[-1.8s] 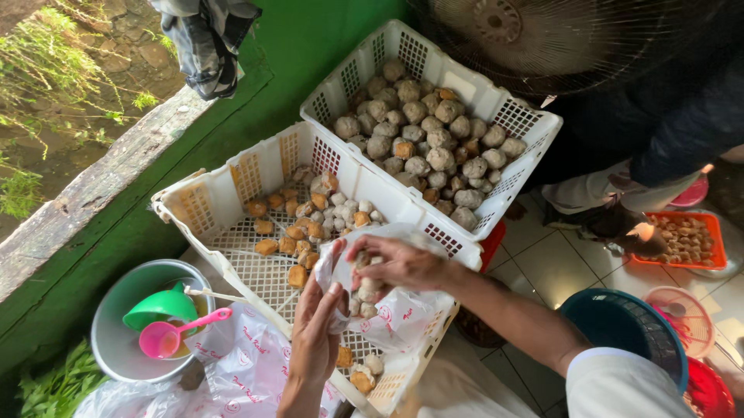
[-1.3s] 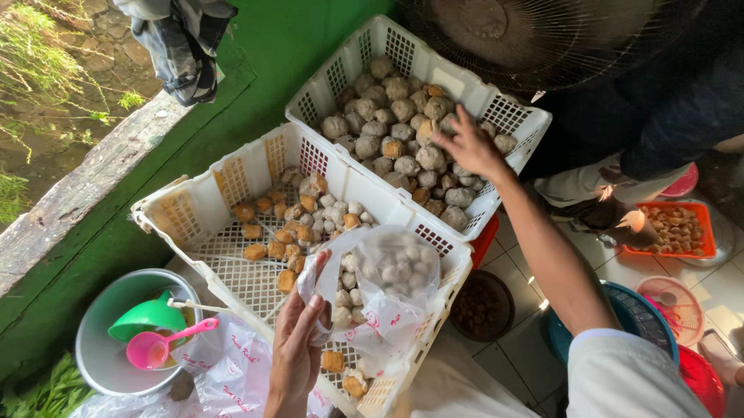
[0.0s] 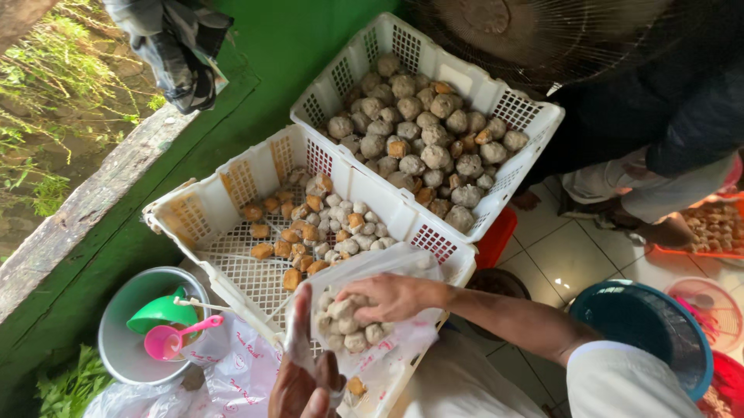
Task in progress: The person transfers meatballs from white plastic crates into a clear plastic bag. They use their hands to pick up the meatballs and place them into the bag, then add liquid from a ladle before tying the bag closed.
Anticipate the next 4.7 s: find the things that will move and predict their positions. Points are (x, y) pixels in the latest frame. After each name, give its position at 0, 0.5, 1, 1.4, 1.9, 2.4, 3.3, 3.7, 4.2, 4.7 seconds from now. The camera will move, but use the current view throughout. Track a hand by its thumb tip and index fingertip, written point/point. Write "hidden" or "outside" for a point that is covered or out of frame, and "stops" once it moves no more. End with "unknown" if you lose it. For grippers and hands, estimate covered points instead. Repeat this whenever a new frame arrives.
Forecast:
clear plastic bag with red print: (366, 319) (372, 314) (362, 306) stops
left hand: (332, 371)/(307, 296) (330, 370)/(308, 312) (324, 368)/(305, 312) (323, 367)/(306, 312) (319, 361)/(306, 308) (319, 368)/(308, 319) (310, 371)/(302, 310) (304, 369)/(299, 314) (303, 369)/(299, 317) (306, 362)/(300, 309)
right hand: (361, 321)/(353, 306) (486, 190)/(483, 188) (482, 186)/(480, 185) (466, 187)/(464, 192) (455, 205)/(437, 195) (384, 127)/(373, 114) (419, 170)/(411, 157) (455, 159)/(448, 143) (460, 161)/(445, 161) (476, 135)/(468, 130)

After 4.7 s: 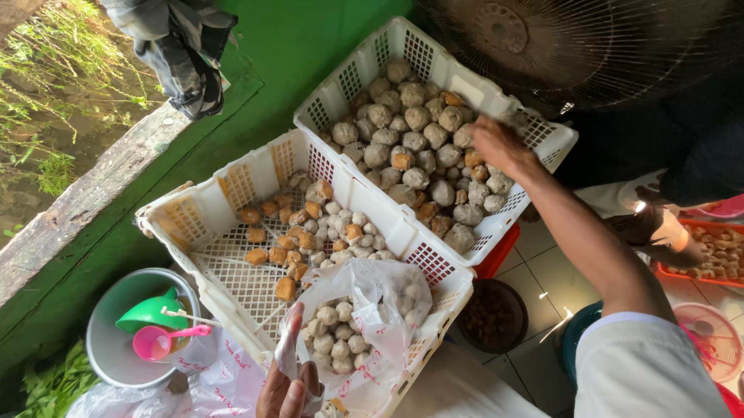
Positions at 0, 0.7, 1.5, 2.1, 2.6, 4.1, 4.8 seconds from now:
left hand: (299, 378)/(296, 320) (300, 378)/(298, 322) (314, 381)/(300, 306) (309, 372)/(296, 309) (315, 371)/(294, 307) (306, 373)/(296, 312) (302, 375)/(294, 316)
right hand: (486, 143)/(479, 137) (462, 183)/(452, 179) (429, 173)/(422, 169) (459, 181)/(442, 163) (434, 186)/(422, 176) (455, 165)/(458, 157) (451, 171)/(449, 158)

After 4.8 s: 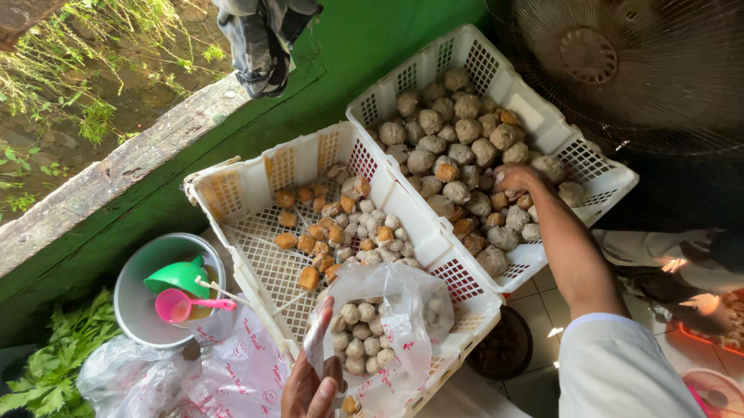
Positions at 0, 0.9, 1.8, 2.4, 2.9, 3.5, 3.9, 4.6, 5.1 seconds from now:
clear plastic bag with red print: (381, 326) (397, 336) (393, 319) (395, 322) (387, 331) (397, 335) (399, 335) stops
small grey meatball: hidden hidden hidden hidden (495, 174) (412, 274) hidden hidden hidden
left hand: (330, 377)/(324, 313) (354, 395)/(343, 309) (341, 373)/(333, 303) (335, 370)/(331, 307) (328, 382)/(325, 316) (352, 374)/(342, 301) (342, 384)/(337, 309) (344, 383)/(332, 307) (342, 394)/(334, 315)
right hand: (493, 191)/(492, 177) (373, 338)/(378, 311) (501, 144)/(498, 136) (489, 178)/(498, 159) (489, 181)/(493, 169) (416, 295)/(387, 289) (475, 176)/(469, 167) (474, 191)/(463, 199) (474, 204)/(466, 206)

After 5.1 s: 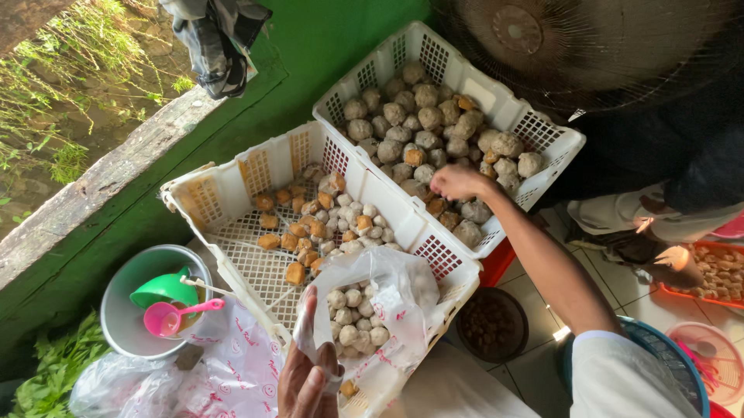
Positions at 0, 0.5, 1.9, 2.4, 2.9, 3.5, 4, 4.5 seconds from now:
clear plastic bag with red print: (372, 311) (377, 291) (313, 261) (303, 264) (305, 273) (306, 273) (309, 274) (314, 263)
small grey meatball: hidden (359, 377) (359, 377) (359, 377) (359, 377) (359, 377) (359, 377) (306, 223)
left hand: (317, 368)/(306, 302) (315, 274)/(309, 230) (249, 228)/(245, 196) (259, 257)/(238, 223) (269, 267)/(251, 232) (299, 278)/(282, 242) (283, 276)/(268, 240) (278, 248)/(262, 213)
right hand: (436, 188)/(429, 192) (419, 184)/(410, 175) (454, 205)/(456, 199) (463, 205)/(466, 200) (443, 192)/(444, 191) (379, 347)/(368, 349) (396, 347)/(391, 346) (311, 205)/(309, 196)

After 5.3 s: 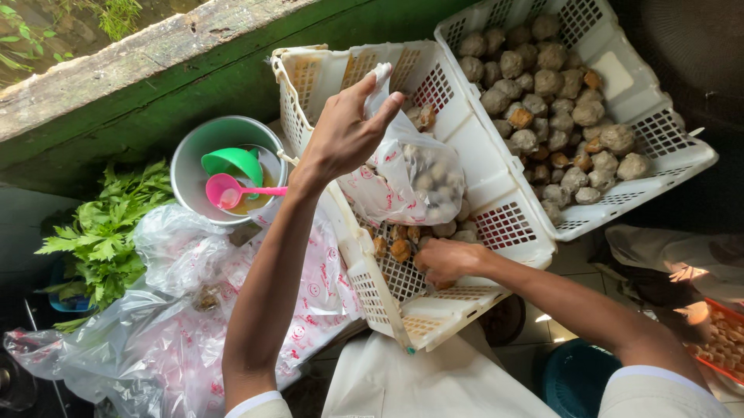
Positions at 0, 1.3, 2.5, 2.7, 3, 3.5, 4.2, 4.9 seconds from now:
clear plastic bag with red print: (407, 172) (410, 180) (393, 119) (397, 125) (383, 123) stops
left hand: (398, 95)/(381, 64) (392, 148)/(385, 115) (399, 161)/(367, 125) (401, 186)/(357, 137) (389, 191)/(345, 146) (374, 188)/(335, 144) stops
right hand: (435, 280)/(429, 273) (449, 271)/(434, 259) (422, 170)/(395, 96) (431, 165)/(416, 118) (449, 200)/(446, 173) (451, 195)/(447, 180) (460, 124)/(455, 132) (446, 201)/(444, 181)

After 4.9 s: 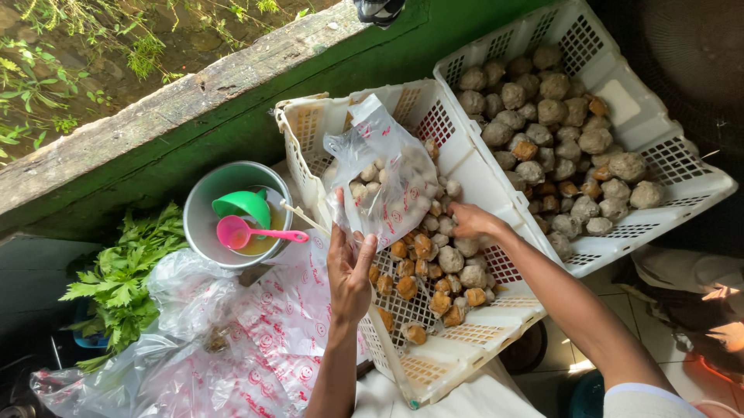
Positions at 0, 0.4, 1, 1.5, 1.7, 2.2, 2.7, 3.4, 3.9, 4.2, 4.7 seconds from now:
clear plastic bag with red print: (381, 176) (379, 172) (379, 178) (376, 179) (375, 178) (375, 176) (377, 175) (367, 182) (379, 189) (376, 175) (382, 149)
small grey meatball: (453, 188) (453, 188) (453, 188) (452, 181) (451, 178) (450, 171) hidden hidden hidden hidden hidden
left hand: (372, 237)/(336, 194) (371, 237)/(336, 193) (373, 237)/(341, 193) (376, 231)/(339, 186) (376, 232)/(341, 186) (373, 230)/(342, 185) (351, 218)/(318, 173) (302, 215)/(283, 170) (364, 240)/(332, 186) (333, 146)/(307, 101) (348, 134)/(327, 90)
right hand: (455, 232)/(452, 212) (456, 248)/(465, 236) (462, 223)/(459, 219) (401, 153)/(395, 145) (440, 177)/(445, 158) (443, 180)/(439, 166) (410, 132)/(402, 117) (434, 184)/(427, 173) (381, 177)/(370, 171) (378, 147)/(370, 134) (441, 225)/(414, 214)

